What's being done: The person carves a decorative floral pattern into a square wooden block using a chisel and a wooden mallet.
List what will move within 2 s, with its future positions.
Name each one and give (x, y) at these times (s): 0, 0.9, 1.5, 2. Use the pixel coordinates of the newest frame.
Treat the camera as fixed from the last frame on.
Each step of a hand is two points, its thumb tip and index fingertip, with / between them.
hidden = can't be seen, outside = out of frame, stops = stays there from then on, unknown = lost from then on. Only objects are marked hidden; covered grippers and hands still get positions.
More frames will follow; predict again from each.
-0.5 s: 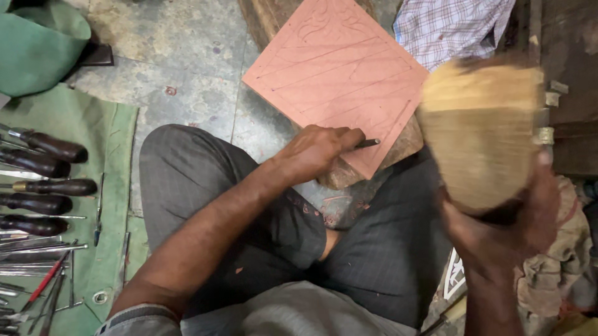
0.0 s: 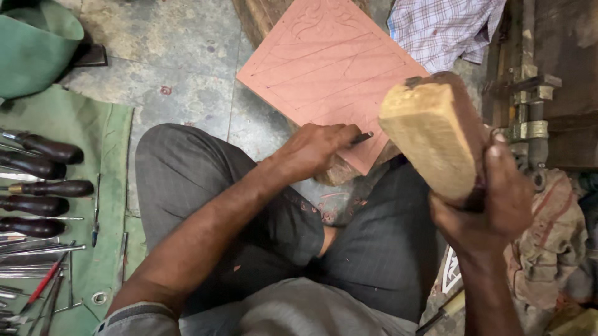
wooden mallet: (437, 138) (541, 154) (535, 153) (446, 153)
thin metal chisel: (359, 139) (369, 149) stops
left hand: (339, 149)/(356, 135) (345, 157)/(363, 143) (349, 160)/(364, 145) (357, 160)/(369, 145)
right hand: (440, 181)/(493, 147) (443, 190)/(518, 174) (438, 191)/(519, 181) (446, 195)/(508, 171)

